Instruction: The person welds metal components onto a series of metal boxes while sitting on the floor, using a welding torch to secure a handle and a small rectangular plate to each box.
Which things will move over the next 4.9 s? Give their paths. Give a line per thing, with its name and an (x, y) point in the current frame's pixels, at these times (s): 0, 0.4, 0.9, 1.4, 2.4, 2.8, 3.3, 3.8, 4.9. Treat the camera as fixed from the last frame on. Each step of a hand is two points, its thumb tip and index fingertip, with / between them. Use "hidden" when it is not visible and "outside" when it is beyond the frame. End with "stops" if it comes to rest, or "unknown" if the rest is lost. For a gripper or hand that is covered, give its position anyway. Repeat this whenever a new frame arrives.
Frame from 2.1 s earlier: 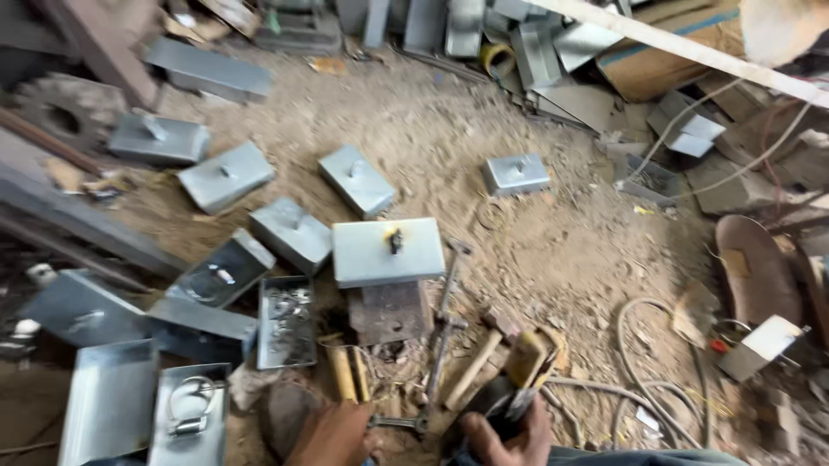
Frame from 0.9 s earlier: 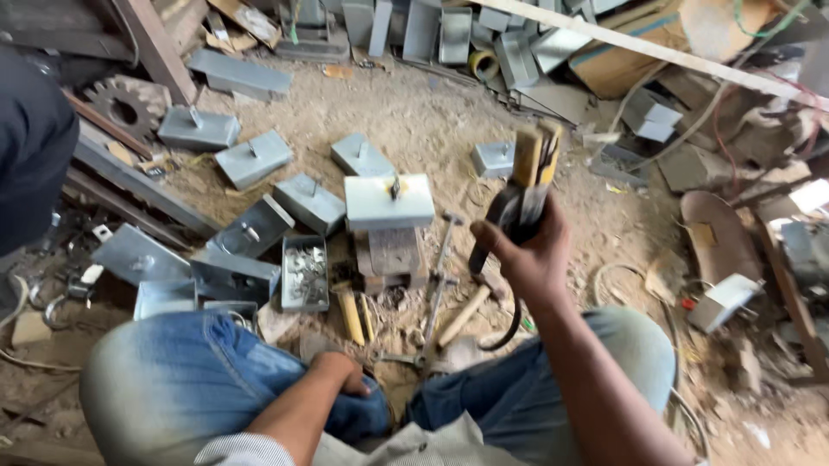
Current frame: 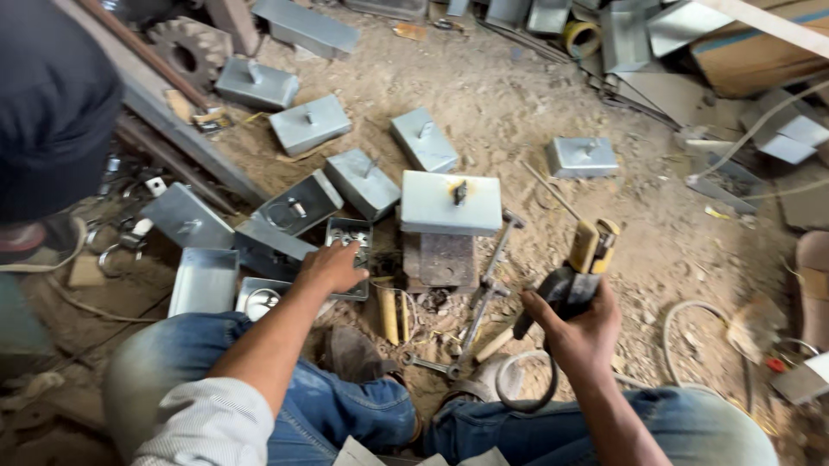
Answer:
yellow and black welding electrode holder: (578, 274) (566, 280) (555, 273) (554, 273) (555, 278) (551, 276) (555, 275) (558, 277) (549, 281)
small metal plate with hole: hidden hidden hidden hidden hidden hidden hidden (351, 162) (403, 224)
left hand: (366, 275)/(356, 240) (349, 274)/(353, 259) (347, 271)/(345, 258) (346, 277)/(345, 273) (346, 265)/(340, 269) (359, 277)/(352, 276) (345, 257)/(341, 259) (353, 178)/(341, 164) (394, 227)/(397, 228)
right hand: (526, 297)/(561, 283) (517, 301)/(548, 284) (508, 296)/(541, 286) (507, 298)/(538, 288) (509, 300)/(537, 289) (508, 301)/(535, 288) (506, 299)/(533, 287) (506, 299)/(536, 285) (502, 309)/(530, 296)

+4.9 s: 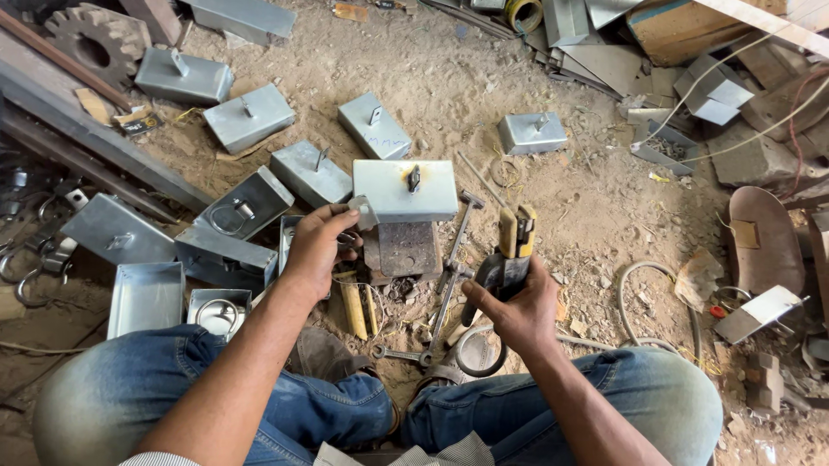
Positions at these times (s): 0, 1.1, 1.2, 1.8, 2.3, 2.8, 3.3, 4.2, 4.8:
yellow and black welding electrode holder: (510, 256) (513, 266) (517, 267) (507, 266) (503, 266) (485, 280) (469, 279) (471, 278) (480, 275)
small metal plate with hole: (363, 212) (371, 230) (377, 233) (370, 235) (372, 216) (383, 224) (388, 224) (388, 226) (344, 200)
left hand: (354, 216)/(358, 217) (370, 237)/(374, 229) (369, 238)/(374, 229) (362, 224)/(367, 233) (372, 229)/(376, 231) (384, 239)/(386, 238) (388, 238)/(390, 241) (389, 240)/(389, 243) (349, 213)/(354, 219)
right hand: (468, 287)/(494, 272) (470, 294)/(496, 277) (471, 295)/(497, 278) (467, 297)/(494, 281) (464, 299)/(489, 279) (447, 317)/(472, 294) (433, 321)/(459, 294) (437, 317)/(464, 286) (442, 313)/(467, 284)

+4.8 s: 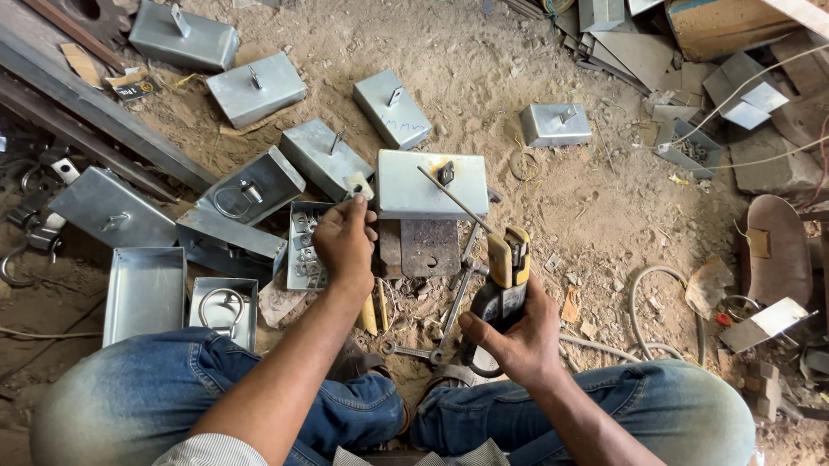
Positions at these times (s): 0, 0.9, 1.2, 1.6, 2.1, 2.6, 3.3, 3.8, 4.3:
yellow and black welding electrode holder: (505, 280) (512, 285) (509, 284) (519, 286) (522, 279) (517, 284) (521, 287) (520, 286) (511, 286)
small metal plate with hole: hidden hidden hidden hidden hidden (302, 188) (409, 235) (399, 229) (394, 219)
left hand: (363, 201)/(368, 207) (385, 221)/(387, 229) (359, 215)/(363, 224) (319, 243)/(318, 250) (311, 235)/(311, 234) (304, 181)/(302, 182) (403, 238)/(401, 232) (401, 240)/(394, 227) (389, 228)/(384, 224)
right hand: (463, 319)/(489, 287) (467, 320)/(491, 290) (465, 319)/(490, 290) (478, 317)/(504, 274) (479, 315)/(504, 272) (472, 321)/(496, 294) (476, 321)/(499, 294) (474, 320)/(498, 289) (467, 322)/(492, 290)

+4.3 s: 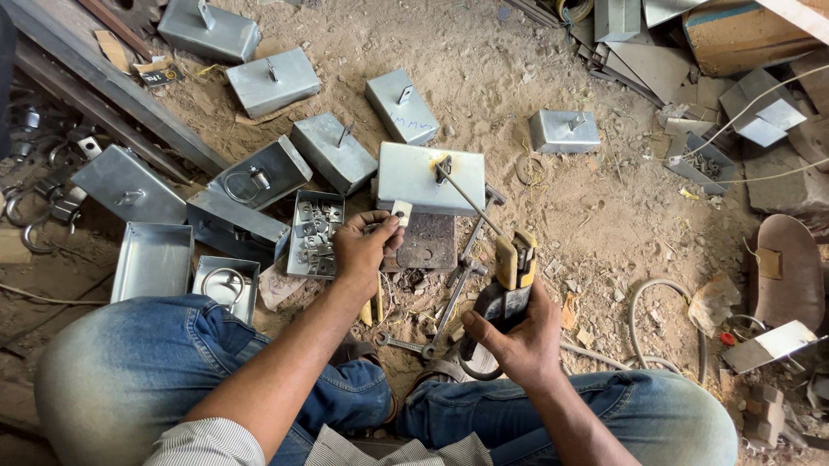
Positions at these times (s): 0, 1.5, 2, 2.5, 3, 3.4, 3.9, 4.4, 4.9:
yellow and black welding electrode holder: (510, 282) (473, 273) (472, 276) stops
left hand: (395, 221)/(391, 218) (391, 217)/(371, 223) (392, 218)/(370, 226) (394, 217)/(370, 225) (393, 217)/(371, 225) (394, 217)/(371, 225) stops
right hand: (465, 315)/(491, 285) (439, 313)/(465, 279) (435, 315)/(465, 282) (440, 314)/(466, 279) (437, 317)/(466, 284) (438, 316)/(468, 282) (438, 315)/(466, 284) (436, 315)/(461, 278) (436, 316)/(464, 285)

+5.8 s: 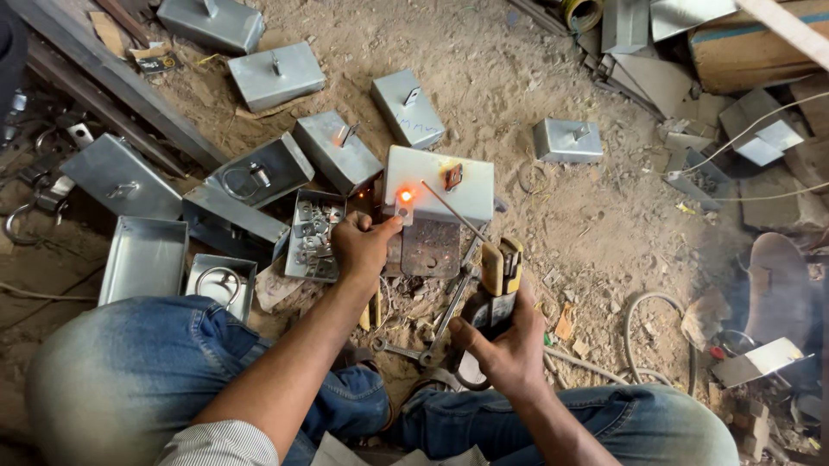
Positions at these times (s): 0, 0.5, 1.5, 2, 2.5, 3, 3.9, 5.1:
yellow and black welding electrode holder: (497, 287) (483, 288) (501, 297) (487, 299) (486, 299) (486, 300) (495, 301) (459, 311)
small metal plate with hole: (404, 210) (405, 210) (421, 207) stops
left hand: (398, 219)/(370, 227) (402, 227)/(395, 231) (473, 313)/(478, 332) (463, 303)/(476, 328) (463, 304)/(476, 321) (460, 318)/(473, 323) (472, 311)/(479, 333) (462, 325)/(474, 332)
right hand: (453, 321)/(482, 287) (442, 324)/(467, 290) (461, 326)/(490, 279) (452, 330)/(475, 302) (448, 332)/(478, 301) (446, 333)/(478, 299) (458, 333)/(481, 301) (443, 351)/(466, 304)

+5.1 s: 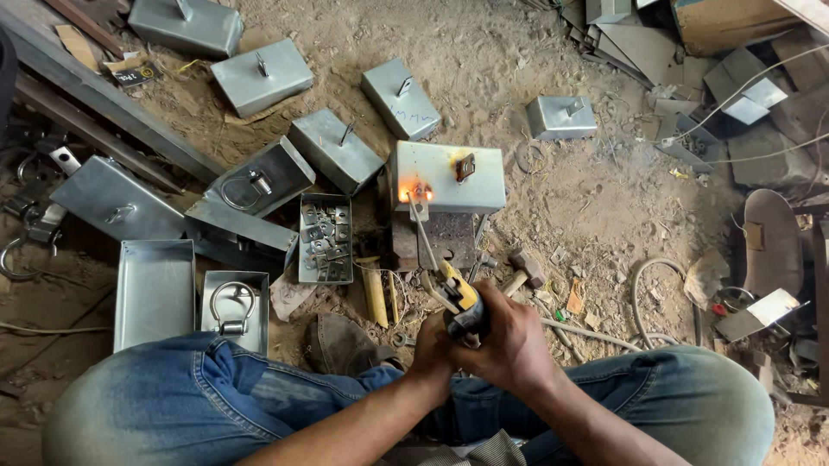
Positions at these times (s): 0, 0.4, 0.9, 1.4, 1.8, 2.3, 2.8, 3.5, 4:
yellow and black welding electrode holder: (461, 302) (462, 300) (462, 302) (489, 293) (477, 293) (467, 293) (477, 297) stops
right hand: (450, 345)/(468, 295) (455, 339)/(467, 299) (446, 351)/(464, 302) (460, 326)/(481, 288) (453, 334)/(474, 297) stops

